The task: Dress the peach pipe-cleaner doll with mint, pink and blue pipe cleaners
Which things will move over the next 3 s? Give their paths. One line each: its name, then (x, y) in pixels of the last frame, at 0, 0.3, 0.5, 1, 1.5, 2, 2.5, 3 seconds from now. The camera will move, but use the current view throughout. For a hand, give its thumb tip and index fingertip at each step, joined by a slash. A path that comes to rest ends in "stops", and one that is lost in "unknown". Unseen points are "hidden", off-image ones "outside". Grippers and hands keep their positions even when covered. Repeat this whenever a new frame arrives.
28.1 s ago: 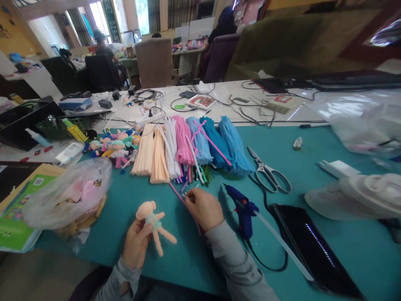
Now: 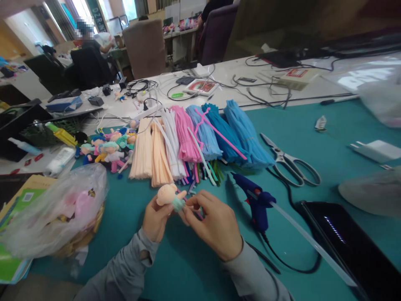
right hand: (188, 204)/(189, 211) (188, 203)/(191, 216) (188, 203)/(190, 215) (183, 206)/(184, 217) (182, 207)/(183, 216) (183, 208)/(184, 216) (179, 208)/(183, 204) (179, 204)/(179, 207)

